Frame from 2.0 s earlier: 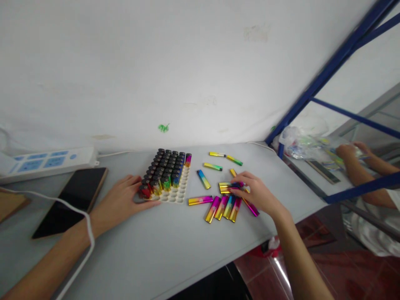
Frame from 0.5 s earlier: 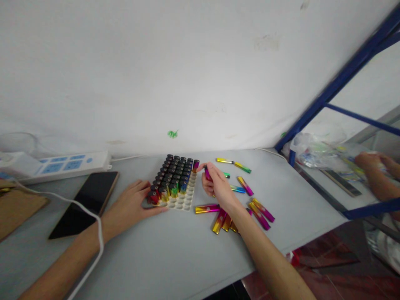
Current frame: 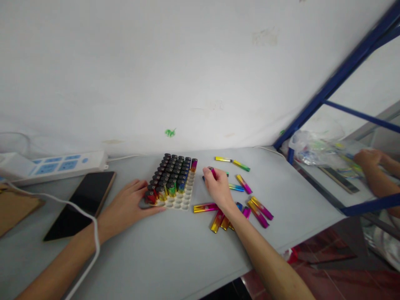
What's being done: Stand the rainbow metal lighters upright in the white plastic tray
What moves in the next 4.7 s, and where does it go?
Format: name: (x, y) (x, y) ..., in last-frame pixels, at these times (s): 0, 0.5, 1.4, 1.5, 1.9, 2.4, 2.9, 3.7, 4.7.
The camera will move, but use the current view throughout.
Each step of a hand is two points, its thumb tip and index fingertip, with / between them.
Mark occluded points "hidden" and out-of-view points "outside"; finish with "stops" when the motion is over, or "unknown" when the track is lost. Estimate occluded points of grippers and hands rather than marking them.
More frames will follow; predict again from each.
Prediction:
pink and gold metal lighter: (213, 173) (204, 169) (193, 169) stops
pink and gold metal lighter: (205, 208) (205, 208) (205, 208) (205, 208) (205, 208) (204, 208) (203, 178) (204, 172) (200, 171)
right hand: (203, 167)/(210, 183) (199, 168)/(197, 174) (192, 170)/(193, 172) (194, 171)/(195, 172) (220, 176)/(220, 177) (204, 216)/(200, 207) (204, 185)/(199, 175) (195, 168)/(195, 179) (199, 167)/(202, 176)

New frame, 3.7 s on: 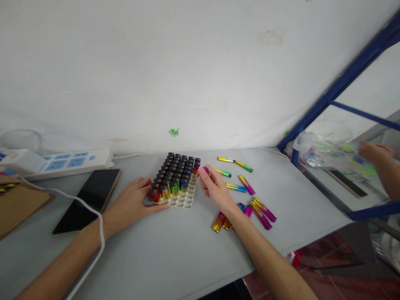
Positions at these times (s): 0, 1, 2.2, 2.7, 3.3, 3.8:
pink and gold metal lighter: (207, 172) (203, 171) (196, 170) stops
pink and gold metal lighter: (219, 222) (219, 222) (218, 215) (211, 190) (204, 170) (207, 180)
right hand: (198, 168)/(198, 178) (202, 167)/(204, 175) (221, 215)/(217, 210) (213, 193)/(212, 187) (206, 160)/(198, 169) (207, 168)/(205, 185)

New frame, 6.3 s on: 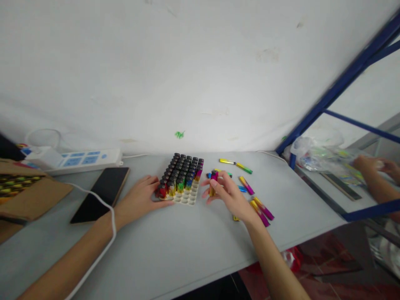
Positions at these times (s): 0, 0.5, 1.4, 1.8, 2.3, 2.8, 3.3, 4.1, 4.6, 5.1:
pink and gold metal lighter: (213, 182) (210, 171) (208, 170) (201, 175) (197, 177) stops
pink and gold metal lighter: (242, 202) (242, 202) (242, 202) (242, 202) (242, 202) (242, 202) (242, 197) (227, 172) (213, 170) (205, 173)
right hand: (212, 181)/(211, 182) (202, 166)/(207, 183) (205, 170)/(204, 172) (200, 174)/(201, 177) (201, 178)/(204, 181) (243, 196)/(243, 195) (241, 198)/(240, 196) (221, 171)/(219, 172) (205, 170)/(211, 182) (203, 172)/(203, 176)

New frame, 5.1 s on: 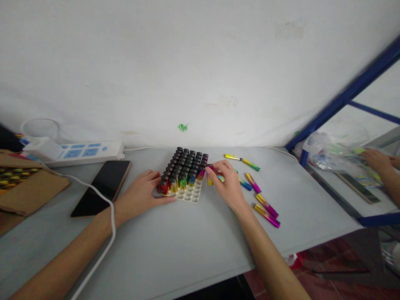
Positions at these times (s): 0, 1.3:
pink and gold metal lighter: (211, 172) (201, 176)
right hand: (207, 169)/(207, 173) (199, 181)/(203, 184)

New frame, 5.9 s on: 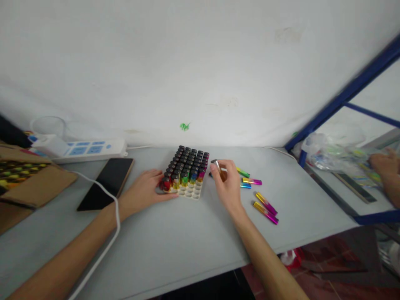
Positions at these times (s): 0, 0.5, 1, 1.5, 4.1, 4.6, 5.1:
silver and gold metal lighter: (217, 167) (174, 190) (173, 187) stops
green and gold metal lighter: hidden (221, 174) (221, 174) (221, 174) (218, 172) (212, 181) (191, 185)
right hand: (214, 165)/(212, 165) (173, 189)/(181, 189) (167, 188)/(178, 189) (226, 170)/(228, 172) (217, 160)/(214, 177) (199, 178)/(207, 181) (180, 179)/(191, 180)

